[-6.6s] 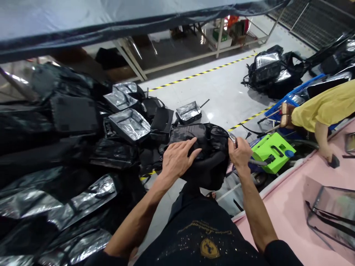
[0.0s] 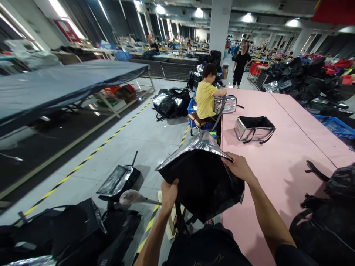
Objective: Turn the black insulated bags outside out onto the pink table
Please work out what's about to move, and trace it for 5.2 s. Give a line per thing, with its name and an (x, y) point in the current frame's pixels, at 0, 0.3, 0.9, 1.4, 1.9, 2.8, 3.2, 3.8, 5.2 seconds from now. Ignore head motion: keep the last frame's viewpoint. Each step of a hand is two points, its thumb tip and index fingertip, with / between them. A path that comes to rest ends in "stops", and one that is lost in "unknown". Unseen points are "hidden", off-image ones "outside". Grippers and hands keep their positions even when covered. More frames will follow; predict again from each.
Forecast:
black insulated bag with silver lining: (202, 177) (193, 197) (146, 217) (125, 219) (137, 210) (136, 208) (129, 206) (146, 215) (145, 208)
left hand: (179, 178)/(179, 177) (160, 196)/(158, 179) (117, 250)/(122, 217) (87, 241)/(101, 217) (102, 216)/(109, 215) (99, 243)/(100, 238) (69, 263)/(79, 257) (146, 231)/(130, 213) (123, 209)/(127, 206)
right hand: (223, 158)/(220, 155) (209, 163)/(212, 143) (138, 207)/(145, 201) (97, 199)/(120, 191) (112, 187)/(129, 188) (128, 171)/(139, 180) (121, 165)/(129, 169) (156, 195)/(147, 192) (141, 189)/(146, 189)

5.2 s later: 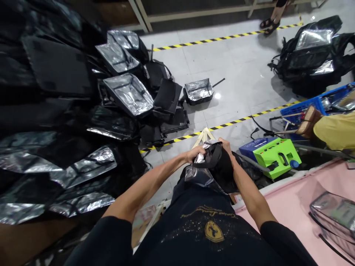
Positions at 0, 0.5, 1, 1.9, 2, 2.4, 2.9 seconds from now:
black insulated bag with silver lining: (211, 167) (209, 162) (213, 164) (215, 157) (215, 157) (215, 178) (211, 166)
left hand: (205, 155)/(207, 153) (210, 142)/(213, 137) (201, 159)/(200, 149) (201, 158)/(199, 140) (200, 160)/(199, 143) (197, 204)/(197, 197) (200, 151)/(196, 148)

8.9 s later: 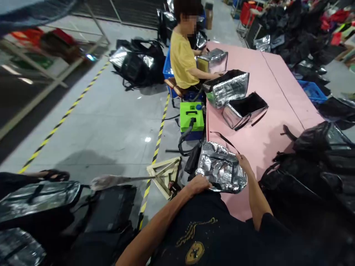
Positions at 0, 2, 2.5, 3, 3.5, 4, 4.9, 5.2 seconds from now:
black insulated bag with silver lining: (221, 168) (170, 117) (136, 170) (97, 231) stops
black insulated bag with silver lining: (245, 111) hidden hidden (252, 116) (240, 150) (220, 159) (124, 198) (103, 200)
left hand: (206, 186)/(208, 189) (69, 217)/(57, 210) unknown

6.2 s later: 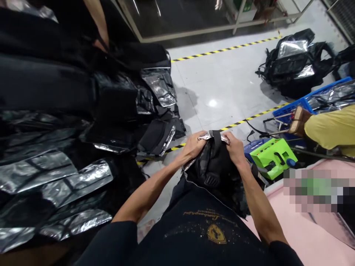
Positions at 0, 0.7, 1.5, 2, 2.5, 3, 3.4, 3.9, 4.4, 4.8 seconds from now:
black insulated bag with silver lining: (214, 168) (222, 166) (217, 190) (194, 206) (191, 183) (192, 170) (195, 174) (198, 165) (201, 165) (211, 174)
left hand: (203, 140)/(205, 142) (199, 140)/(201, 141) (206, 176)/(197, 159) (197, 196)/(201, 176) (193, 176)/(198, 160) (195, 156)/(197, 142) (194, 156)/(195, 145) (193, 158)/(192, 143) (194, 170)/(192, 155) (204, 181)/(202, 161)
right hand: (222, 142)/(219, 138) (240, 158)/(248, 146) (237, 213)/(231, 201) (237, 200)/(234, 193) (216, 152)/(218, 148) (212, 136)/(212, 143) (224, 151)/(228, 142) (221, 159)/(223, 147) (227, 153)/(223, 156) (241, 157)/(241, 153)

